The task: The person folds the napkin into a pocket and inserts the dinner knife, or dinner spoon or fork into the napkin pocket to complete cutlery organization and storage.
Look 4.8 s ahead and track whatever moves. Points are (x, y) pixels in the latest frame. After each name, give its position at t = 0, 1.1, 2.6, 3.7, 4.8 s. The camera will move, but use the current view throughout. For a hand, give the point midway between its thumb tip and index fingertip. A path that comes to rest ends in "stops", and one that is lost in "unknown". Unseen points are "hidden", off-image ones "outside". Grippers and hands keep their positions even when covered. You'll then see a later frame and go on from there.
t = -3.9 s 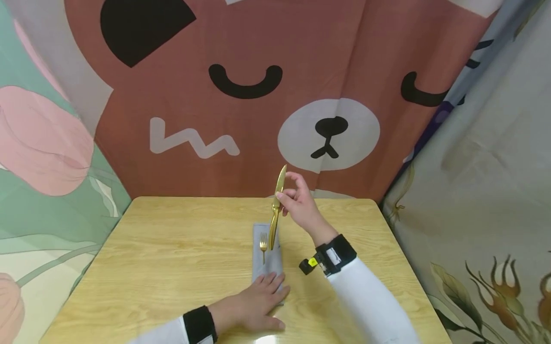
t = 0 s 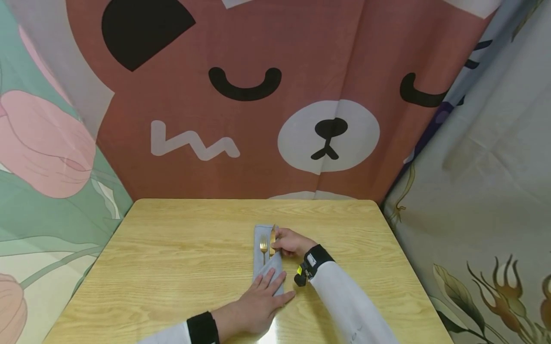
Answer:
gold dinner knife: (272, 249) (272, 244) (273, 238) (272, 250) (272, 249)
left hand: (290, 304) (290, 298) (293, 308) (292, 323) (283, 337)

